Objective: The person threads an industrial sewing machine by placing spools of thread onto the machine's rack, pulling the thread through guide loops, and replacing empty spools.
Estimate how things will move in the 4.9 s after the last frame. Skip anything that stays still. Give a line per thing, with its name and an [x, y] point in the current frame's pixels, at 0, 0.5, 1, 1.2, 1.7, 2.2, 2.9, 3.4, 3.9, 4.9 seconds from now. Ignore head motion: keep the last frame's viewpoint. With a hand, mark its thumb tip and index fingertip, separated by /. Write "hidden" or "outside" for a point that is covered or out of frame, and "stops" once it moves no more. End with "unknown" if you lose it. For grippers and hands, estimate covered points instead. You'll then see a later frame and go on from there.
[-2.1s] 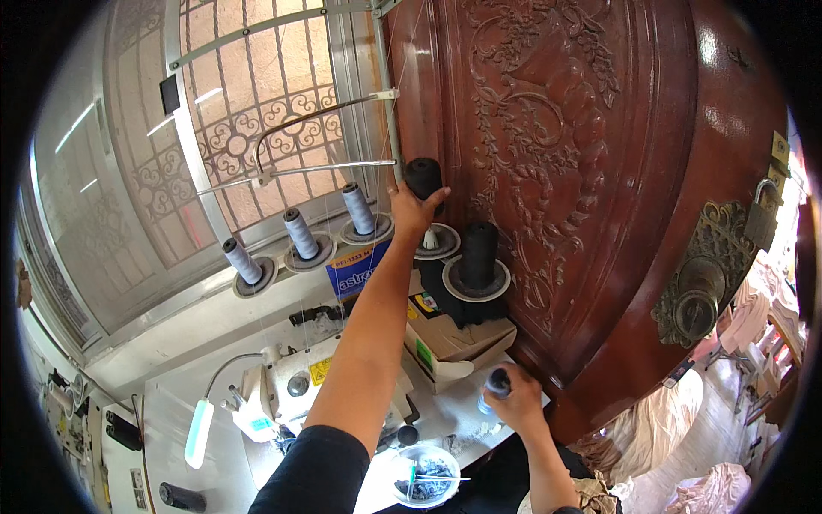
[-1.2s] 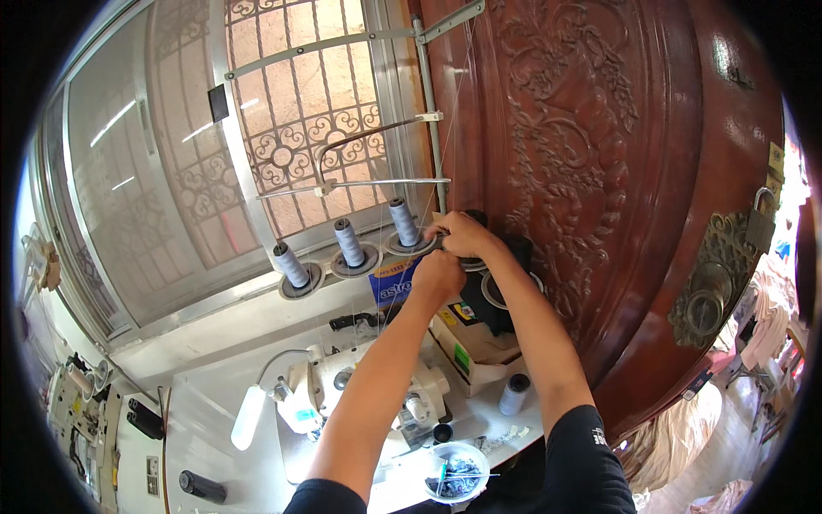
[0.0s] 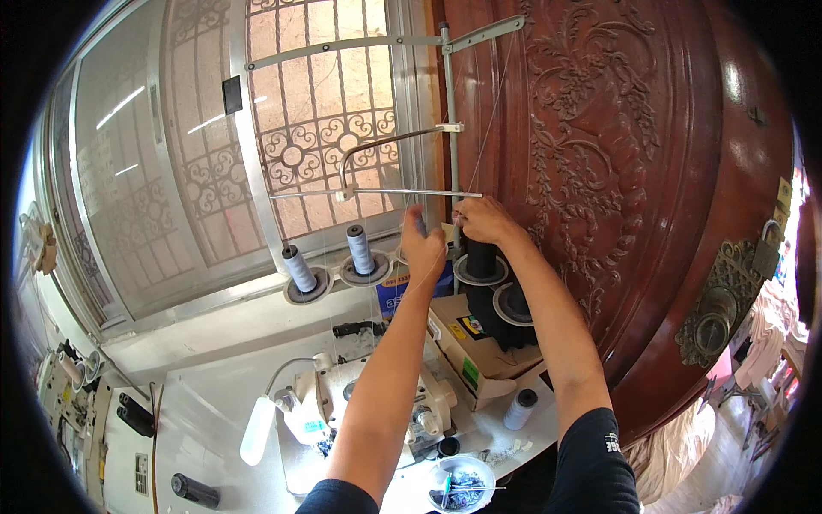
left hand: [436, 229]/[421, 209] [434, 223]/[433, 229] [452, 219]/[451, 220] [439, 211]/[440, 214] [446, 227]/[448, 225] [451, 229]/[451, 223] [459, 228]/[460, 227] [445, 233]/[447, 228] [426, 287]/[424, 275] [455, 265]/[459, 265]

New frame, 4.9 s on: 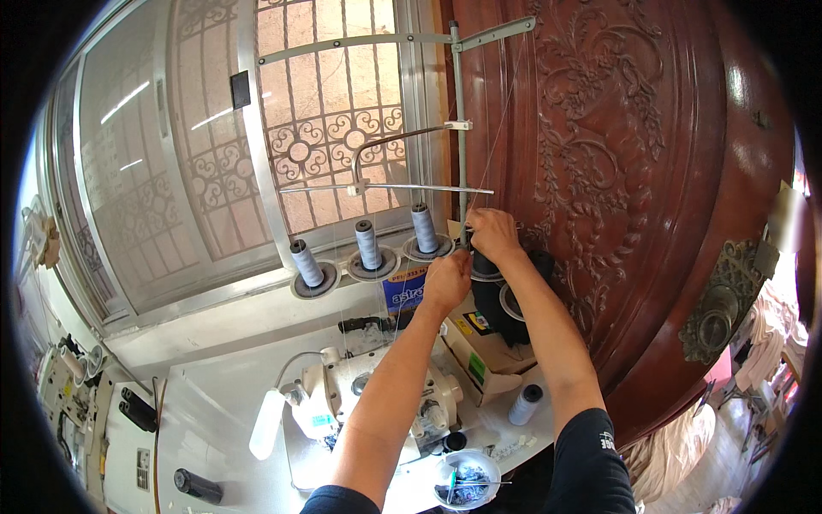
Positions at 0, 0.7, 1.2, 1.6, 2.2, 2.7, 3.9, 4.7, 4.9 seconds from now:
light blue thread spool: [525, 403] [525, 403] [525, 403] [525, 403] [525, 403] [528, 406] outside hidden outside
left hand: [463, 261]/[466, 262] [446, 268]/[451, 270] [454, 269]/[460, 275] [454, 272]/[462, 272] [454, 270]/[460, 266] [505, 313]/[503, 311] outside unknown
right hand: [474, 227]/[473, 222] [468, 269]/[466, 272] [480, 267]/[486, 251] [476, 275]/[482, 262] [470, 268]/[473, 261] [530, 408]/[551, 386] outside/[222, 504] outside outside

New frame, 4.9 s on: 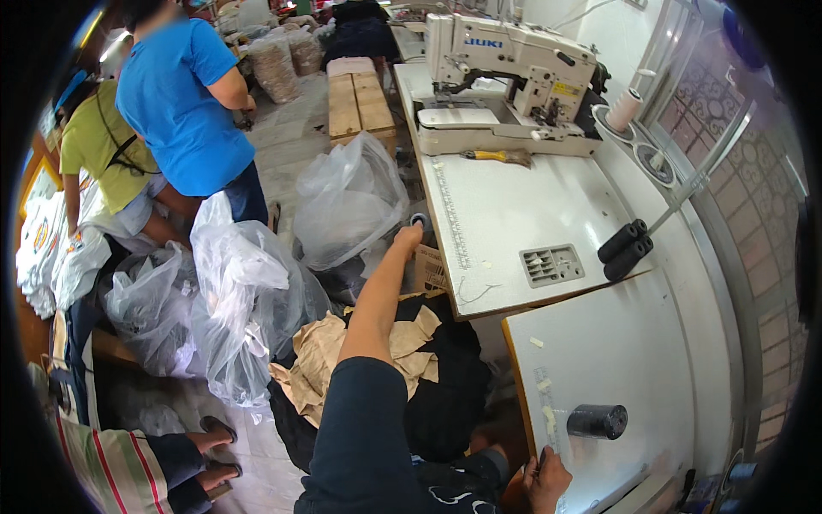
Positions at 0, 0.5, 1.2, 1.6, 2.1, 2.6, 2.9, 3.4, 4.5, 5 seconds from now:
plastic-wrapped dark thread spool: [596, 421] [596, 421] [602, 423] [609, 369] [622, 257] [601, 233] stops
black thread spool: hidden hidden hidden hidden hidden hidden [612, 234] [609, 233] outside outside
left hand: [418, 226]/[411, 227] [383, 211]/[383, 208] [582, 438]/[626, 405] [608, 374]/[619, 332] [625, 259]/[609, 218] [597, 238]/[592, 200] [625, 211]/[640, 194] [623, 212]/[628, 209] outside outside
right hand: [533, 462]/[548, 449] [532, 463]/[544, 453] [568, 500]/[572, 487] [560, 495]/[571, 489] [559, 500]/[573, 491] [559, 503]/[571, 493] [558, 504]/[570, 496] [551, 505]/[569, 495] outside outside

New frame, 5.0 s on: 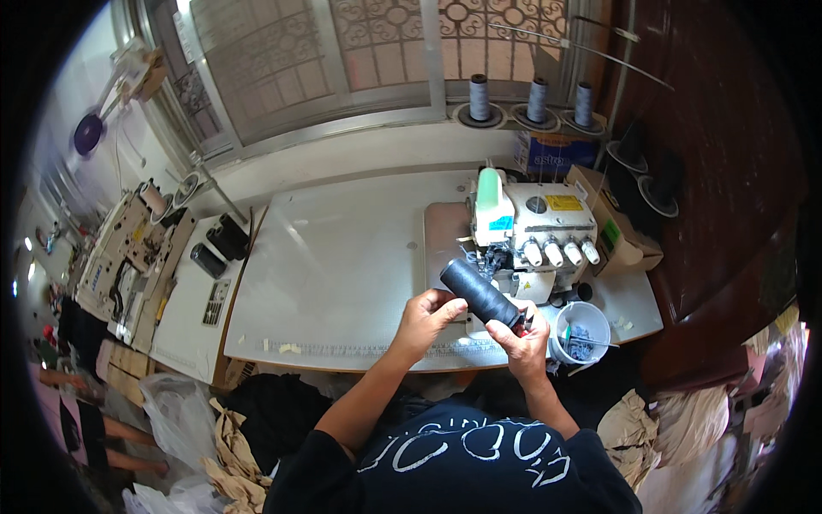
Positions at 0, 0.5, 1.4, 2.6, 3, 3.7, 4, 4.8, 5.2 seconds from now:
black thread spool: [482, 294] [500, 299] [490, 315] [579, 87] [603, 86] [556, 76] [561, 77] [587, 73] [584, 105]
light blue thread spool: [583, 104] [583, 104] [583, 104] [583, 104] [583, 104] [583, 104] [584, 94] [608, 141] [612, 167]
left hand: [458, 302]/[455, 306] [458, 308]/[457, 311] [501, 351]/[492, 297] [586, 100]/[579, 93] [609, 93]/[602, 97] [558, 70]/[559, 82] [567, 78]/[563, 87] [592, 87]/[579, 81] [568, 112]/[559, 107]
right hand: [492, 326]/[504, 311] [515, 331]/[523, 329] [503, 363]/[520, 309] [593, 165]/[594, 174] [596, 143]/[593, 158] [562, 99]/[569, 98] [572, 90]/[577, 96] [600, 124]/[608, 120] [603, 162]/[612, 154]

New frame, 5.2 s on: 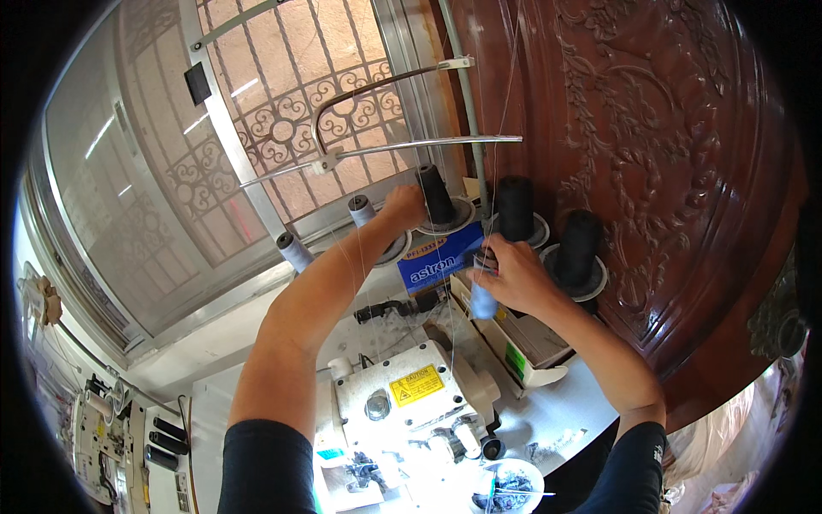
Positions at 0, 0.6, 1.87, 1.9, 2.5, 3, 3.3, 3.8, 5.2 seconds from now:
left hand: [427, 205]/[415, 202] [399, 230]/[398, 226] [344, 191]/[349, 184] [351, 197]/[355, 187] [388, 175]/[395, 181] [372, 189]/[376, 194] [352, 186]/[359, 181] [350, 174]/[351, 170] [381, 176]/[381, 175]
right hand: [475, 274]/[487, 251] [486, 282]/[483, 273] [402, 164]/[410, 180] [402, 166]/[411, 181] [398, 185]/[403, 183] [396, 174]/[408, 179] [392, 160]/[404, 162] [390, 147]/[400, 156] [388, 163]/[388, 154]

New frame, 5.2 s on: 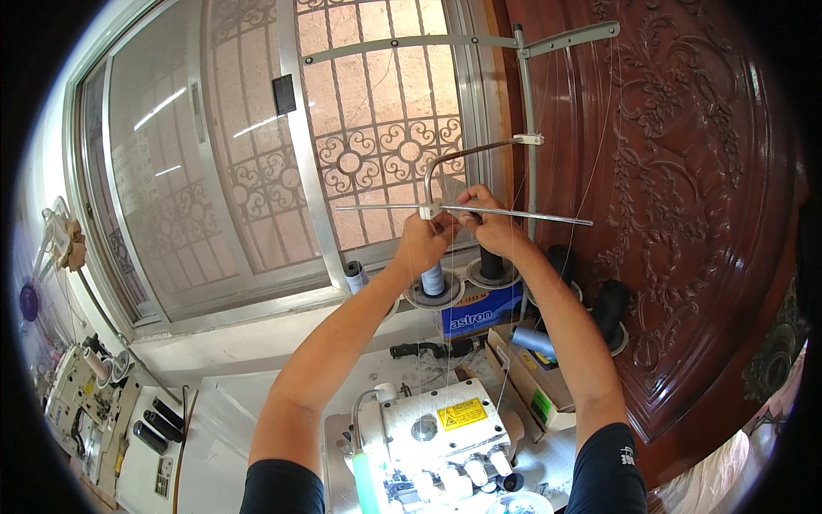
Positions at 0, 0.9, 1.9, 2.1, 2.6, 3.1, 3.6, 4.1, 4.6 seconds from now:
left hand: [458, 228]/[456, 227] [452, 221]/[457, 222] [420, 292]/[418, 294] [415, 315]/[411, 311] [437, 254]/[436, 238] [424, 278]/[437, 270] [433, 282]/[443, 276] [433, 284]/[442, 286] [429, 282]/[445, 273]
right hand: [462, 218]/[464, 209] [461, 218]/[458, 214] [472, 229]/[464, 222] [469, 229]/[465, 225] [467, 225]/[457, 218] [458, 234]/[456, 225] [484, 238]/[468, 225] [468, 282]/[465, 279] [470, 277]/[476, 260]

